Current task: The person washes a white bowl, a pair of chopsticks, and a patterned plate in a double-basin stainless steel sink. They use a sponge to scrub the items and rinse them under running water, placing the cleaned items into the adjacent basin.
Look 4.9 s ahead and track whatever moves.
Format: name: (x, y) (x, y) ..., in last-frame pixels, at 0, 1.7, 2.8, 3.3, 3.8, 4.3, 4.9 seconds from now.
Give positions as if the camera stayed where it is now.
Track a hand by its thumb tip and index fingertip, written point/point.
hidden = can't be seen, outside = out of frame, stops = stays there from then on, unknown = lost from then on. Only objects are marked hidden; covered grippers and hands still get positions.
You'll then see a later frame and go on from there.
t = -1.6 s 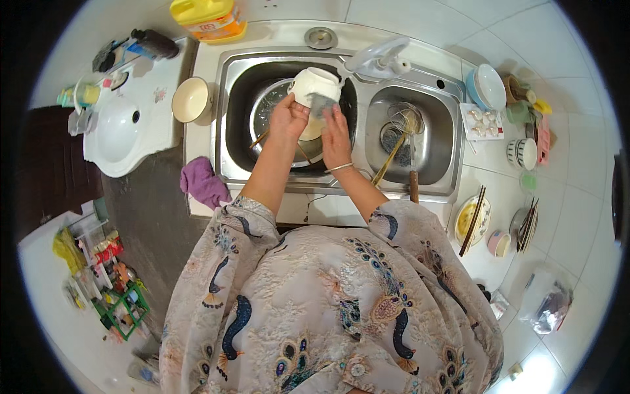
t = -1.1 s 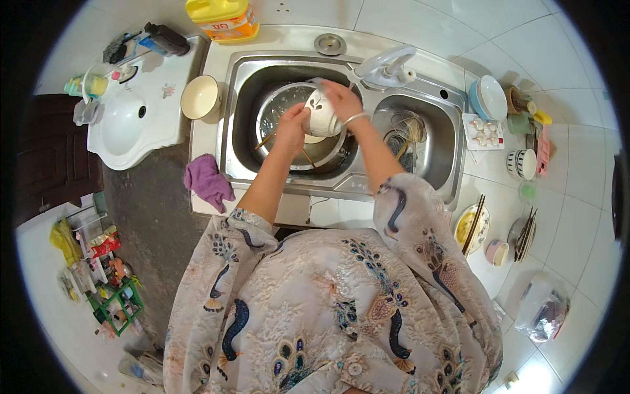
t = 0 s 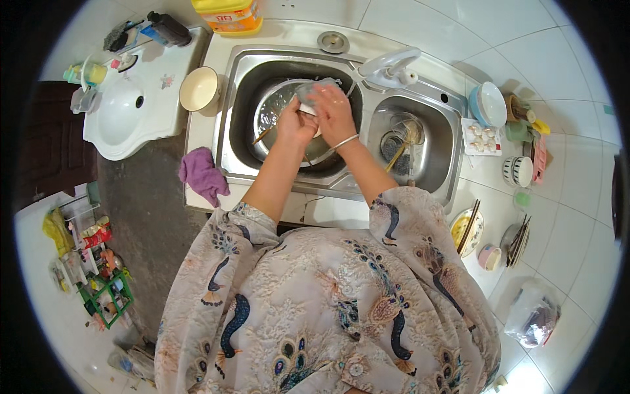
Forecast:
cream bowl with dark leaf pattern: (309, 104) (310, 91) (310, 106) (312, 112) (301, 106) (317, 107) (324, 105)
grey scouring pad: (311, 92) (327, 82) (337, 80) (327, 105) (325, 104) (324, 83) (351, 128)
left hand: (294, 97)/(306, 93) (290, 92)/(301, 85) (311, 107)/(316, 104) (291, 110)/(299, 108) (280, 104)/(290, 99) (303, 105)/(308, 103) (301, 95)/(316, 90)
right hand: (323, 103)/(317, 94) (325, 105)/(321, 91) (318, 99)/(309, 91) (331, 118)/(329, 105) (342, 104)/(340, 105) (329, 93)/(324, 87) (352, 101)/(341, 97)

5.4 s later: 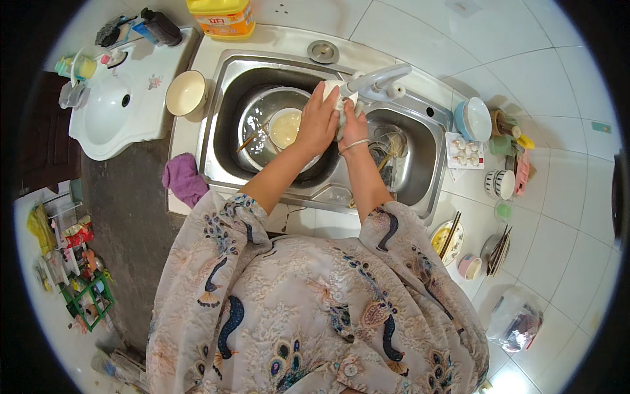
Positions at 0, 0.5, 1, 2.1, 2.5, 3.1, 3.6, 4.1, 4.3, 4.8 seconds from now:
cream bowl with dark leaf pattern: (336, 101) (339, 120) (307, 108) (300, 128) (304, 118) (319, 101) (334, 114) (303, 108) (318, 115) (328, 114)
grey scouring pad: (341, 122) (357, 120) (335, 86) (290, 103) (298, 93) (330, 130) (356, 137) (301, 86) (329, 85) (343, 91)
left hand: (334, 112)/(334, 89) (342, 92)/(348, 93) (293, 105)/(300, 98) (282, 119)/(291, 114) (298, 109)/(304, 109) (304, 95)/(308, 91) (308, 103)/(322, 104) (305, 113)/(306, 104) (312, 116)/(314, 111) (316, 109)/(321, 107)
right hand: (350, 102)/(345, 98) (360, 100)/(350, 99) (321, 92)/(316, 88) (301, 111)/(294, 104) (307, 105)/(304, 89) (339, 102)/(328, 97) (364, 103)/(351, 100) (308, 100)/(306, 95) (322, 95)/(318, 94) (343, 94)/(337, 87)

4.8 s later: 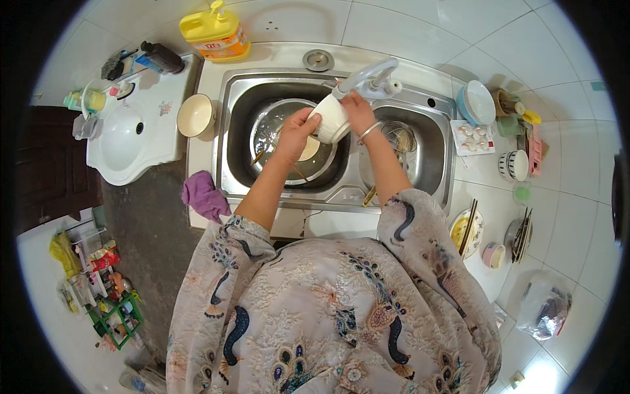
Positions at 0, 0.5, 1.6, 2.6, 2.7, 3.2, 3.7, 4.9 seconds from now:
cream bowl with dark leaf pattern: (330, 118) (319, 128) (301, 117) (318, 114) (315, 120) (324, 116) (319, 113) (325, 113)
grey scouring pad: (342, 95) (312, 95) (310, 111) (341, 97) (314, 91) (347, 136) (304, 131) (349, 131)
left hand: (317, 115)/(323, 113) (307, 119)/(314, 117) (279, 120)/(288, 113) (291, 111)/(300, 105) (298, 112)/(305, 109) (298, 110)/(310, 105) (306, 109)/(302, 105) (292, 110)/(310, 105)
right hand: (342, 98)/(336, 92) (323, 110)/(317, 99) (314, 129)/(312, 113) (338, 99)/(332, 96) (321, 106)/(318, 97) (352, 107)/(337, 105) (313, 142)/(308, 133) (348, 94)/(337, 100)

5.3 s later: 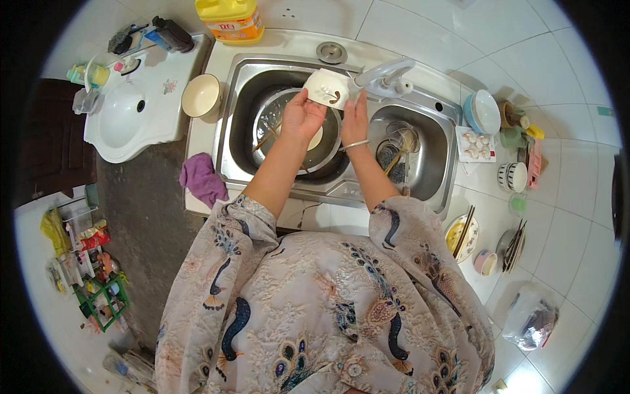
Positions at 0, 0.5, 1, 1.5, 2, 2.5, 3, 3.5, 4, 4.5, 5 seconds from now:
cream bowl with dark leaf pattern: (328, 89) (336, 114) (270, 99) (193, 93) stops
grey scouring pad: (353, 94) (365, 118) (322, 99) (303, 138) (306, 139) (309, 132) (314, 122) (313, 125) (327, 126) (321, 109) (314, 91)
white bowl with orange flower pattern: (313, 136) (313, 136) (313, 136) (296, 130) (298, 123) (292, 107) (329, 108) (330, 109) (327, 111) (331, 118) (324, 121)
left hand: (305, 88)/(314, 81) (314, 106)/(325, 100) (257, 102)/(262, 89) (210, 110)/(210, 99) (210, 112)/(211, 100) (305, 114)/(293, 105) (315, 99)/(312, 97) (312, 104)/(314, 102) (312, 100)/(312, 100) (304, 98)/(328, 106) (313, 110)/(317, 105)
right hand: (349, 100)/(354, 85) (357, 89)/(344, 91) (330, 93)/(327, 93) (311, 149)/(309, 137) (309, 147)/(310, 144) (307, 122)/(308, 118) (315, 130)/(315, 125) (322, 139)/(320, 131) (334, 140)/(332, 132) (334, 114)/(337, 110) (327, 102)/(324, 92)

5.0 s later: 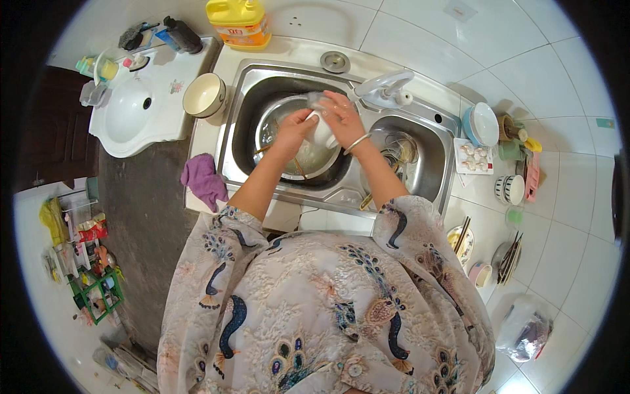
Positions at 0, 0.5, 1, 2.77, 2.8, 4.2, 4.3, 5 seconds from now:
grey scouring pad: (316, 99) (336, 94) hidden (357, 119) (358, 126) (318, 141) (329, 140) (324, 142)
white bowl with orange flower pattern: (323, 128) (336, 124) (334, 117) (330, 119) (328, 117) (321, 122) (319, 122) (326, 130)
left hand: (314, 118)/(318, 113) (321, 112)/(327, 112) (305, 110)/(315, 106) (295, 111)/(306, 104) (296, 111)/(307, 103) (309, 106)/(316, 114) (308, 107)/(314, 113) (313, 117)/(313, 114)
right hand: (328, 110)/(325, 101) (338, 105)/(337, 98) (362, 98)/(348, 98) (356, 97)/(343, 100) (357, 99)/(343, 101) (329, 150)/(323, 142) (336, 147)/(330, 139) (328, 151)/(328, 143)

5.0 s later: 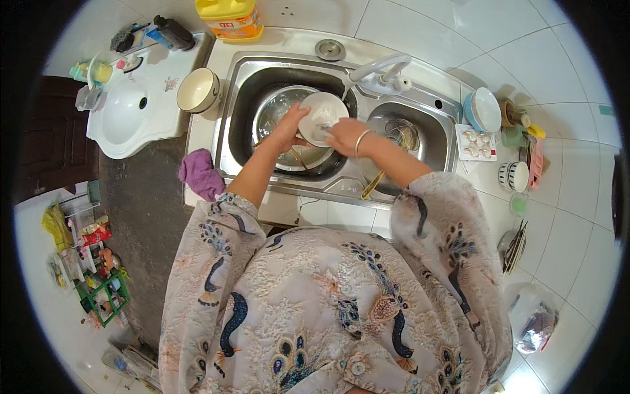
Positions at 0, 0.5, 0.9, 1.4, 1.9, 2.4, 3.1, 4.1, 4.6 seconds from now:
grey scouring pad: (322, 131) (324, 126) (323, 126) (345, 98) (337, 80) (313, 92) (334, 88) (314, 118) (326, 129)
white bowl with orange flower pattern: (323, 118) (319, 109) (318, 109) (320, 107) (330, 106) (319, 117) (316, 97) (325, 97) (325, 115)
left hand: (309, 105)/(310, 103) (308, 94)/(312, 101) (305, 99)/(307, 102) (298, 92)/(324, 97) (320, 99)/(325, 97) (311, 99)/(321, 101) (294, 94)/(307, 88) (312, 92)/(316, 100) (314, 99)/(314, 106)
right hand: (327, 140)/(327, 132) (328, 139)/(328, 130) (326, 134)/(326, 130) (338, 100)/(337, 101) (333, 92)/(333, 83) (315, 93)/(314, 86) (337, 100)/(337, 85) (319, 126)/(316, 113) (334, 138)/(326, 130)

